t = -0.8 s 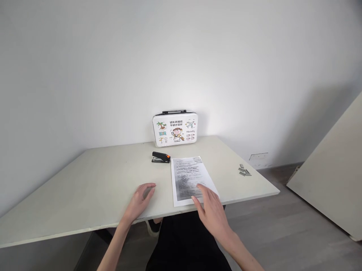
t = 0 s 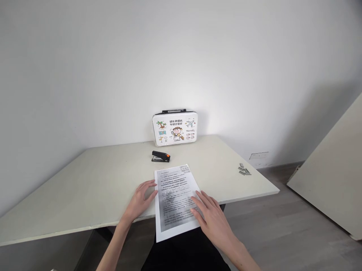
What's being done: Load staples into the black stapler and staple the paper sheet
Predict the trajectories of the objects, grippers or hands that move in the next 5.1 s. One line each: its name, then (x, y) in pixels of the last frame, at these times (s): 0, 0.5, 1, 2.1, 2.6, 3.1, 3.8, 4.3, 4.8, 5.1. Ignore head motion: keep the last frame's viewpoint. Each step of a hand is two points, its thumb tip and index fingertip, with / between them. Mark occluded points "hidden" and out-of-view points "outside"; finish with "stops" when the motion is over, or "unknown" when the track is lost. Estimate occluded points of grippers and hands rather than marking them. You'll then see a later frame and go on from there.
printed paper sheet: (176, 199) (169, 197) stops
bunch of staple strips: (244, 169) (244, 169) (244, 169) (220, 172) (217, 176) (209, 171) (208, 173) (204, 168) (191, 163) (184, 160)
right hand: (193, 211)/(190, 198) (196, 209)/(191, 197) (239, 179)/(249, 169) (215, 176)/(213, 167) (212, 181)/(210, 170) (205, 174)/(205, 168) (210, 180)/(214, 169) (200, 171)/(203, 164) (193, 164)/(192, 162) (185, 160)/(182, 159)

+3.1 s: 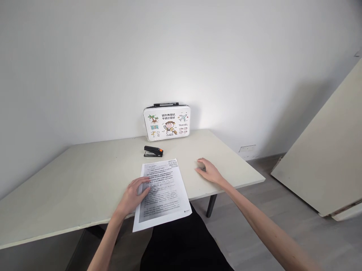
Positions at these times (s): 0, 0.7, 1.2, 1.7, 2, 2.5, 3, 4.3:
bunch of staple strips: (201, 166) (200, 167) (196, 163) (183, 158) (177, 155) (166, 151) (167, 151) (169, 150)
left hand: (150, 187)/(151, 182) (149, 187)/(151, 183) (149, 186)/(151, 183) (149, 187)/(151, 184) (148, 187)/(151, 185) (145, 184)/(150, 181) (145, 182)/(149, 178) (154, 150)/(152, 150)
right hand: (197, 169)/(197, 162) (202, 174)/(205, 163) (192, 166)/(195, 159) (186, 159)/(184, 157) (177, 155)/(175, 154) (166, 142)/(164, 146) (168, 139)/(165, 146) (185, 148)/(185, 152)

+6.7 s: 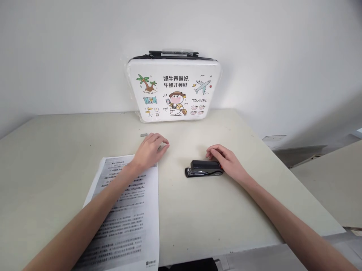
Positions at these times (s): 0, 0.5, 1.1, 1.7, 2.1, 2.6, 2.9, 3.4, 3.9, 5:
single silver staple strip: hidden (156, 142) (156, 142) (156, 142) (156, 142) (156, 142) (156, 142) (155, 143) (155, 143) (165, 155)
left hand: (167, 146)/(168, 146) (190, 180)/(186, 173) (193, 174)/(189, 172) (171, 180)/(170, 164) (178, 179)/(178, 166) (185, 175)/(184, 171) (176, 173)/(175, 168) (155, 143)/(155, 144) (155, 142)/(154, 143) (163, 150)/(159, 151)
right hand: (211, 149)/(209, 154) (211, 150)/(207, 155) (208, 156)/(205, 164) stops

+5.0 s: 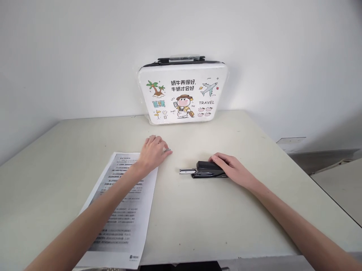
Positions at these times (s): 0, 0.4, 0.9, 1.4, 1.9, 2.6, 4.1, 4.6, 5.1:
printed paper sheet: (120, 203) (120, 203) (120, 203) (120, 203) (120, 203) (120, 203) (162, 225) (164, 228) (177, 230)
black stapler: (210, 170) (210, 170) (209, 169) (209, 169) (208, 169) (203, 182) stops
single silver staple strip: (172, 154) (176, 159) (178, 161) (185, 170) (184, 172) hidden hidden hidden hidden
left hand: (170, 150)/(166, 151) (176, 156)/(179, 157) (179, 164)/(184, 161) (184, 172)/(186, 169) (181, 177)/(184, 172) (194, 191)/(191, 186) (171, 172)/(167, 178) (169, 214)/(177, 200) (185, 220)/(196, 199)
right hand: (213, 156)/(212, 167) (213, 156)/(212, 167) (212, 156)/(212, 167) (212, 155)/(211, 167) (211, 155)/(211, 165) (207, 162)/(203, 171) (204, 168)/(205, 178) stops

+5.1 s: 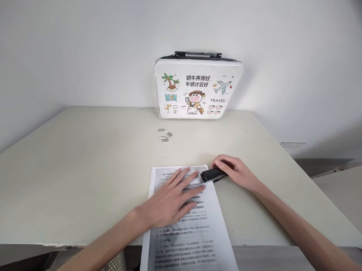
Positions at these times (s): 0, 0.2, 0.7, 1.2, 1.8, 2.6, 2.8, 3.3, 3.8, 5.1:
printed paper sheet: (186, 217) (190, 219) (190, 219) (190, 219) (190, 219) (190, 219) (190, 219) (155, 222) (146, 220) (273, 191)
black stapler: (214, 175) (214, 175) (202, 180) (199, 182) (196, 182) (218, 172) (201, 179) (208, 173) (189, 147) (198, 146)
left hand: (196, 207)/(207, 189) (198, 208)/(207, 189) (198, 209)/(204, 190) (199, 211)/(203, 189) (199, 211)/(203, 190) (198, 209)/(201, 189) (194, 209)/(201, 188) (147, 205)/(155, 179) (120, 208)/(124, 181) (203, 173)/(205, 175)
right hand: (217, 161)/(215, 170) (215, 162)/(213, 166) (197, 167)/(186, 166) (197, 169)/(188, 166) (197, 169)/(187, 167) (190, 172)/(181, 163) (201, 171)/(191, 167) (216, 177)/(214, 167) (193, 150)/(191, 141) (265, 186)/(258, 166)

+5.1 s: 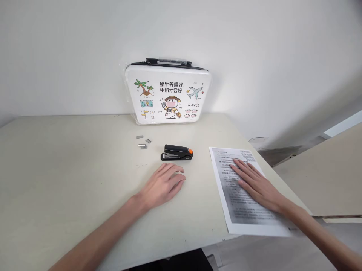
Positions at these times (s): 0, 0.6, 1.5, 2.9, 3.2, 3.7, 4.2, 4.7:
printed paper sheet: (244, 187) (236, 167) (233, 170) stops
black stapler: (177, 153) (177, 153) (175, 157) (169, 168) (171, 164) (174, 160) (174, 160) (174, 157)
left hand: (182, 180)/(185, 181) (155, 165)/(157, 169) (145, 158)/(149, 162) (141, 158)/(154, 160) (143, 159)/(149, 162) (146, 162)/(150, 154) (157, 171)/(161, 158) (141, 162)/(146, 159)
right hand: (239, 182)/(231, 165) (219, 156)/(212, 144) (189, 149)/(182, 151) (181, 172)/(171, 176) (184, 165)/(175, 169) (189, 162)/(179, 161) (186, 163)/(178, 161) (177, 161)/(180, 155)

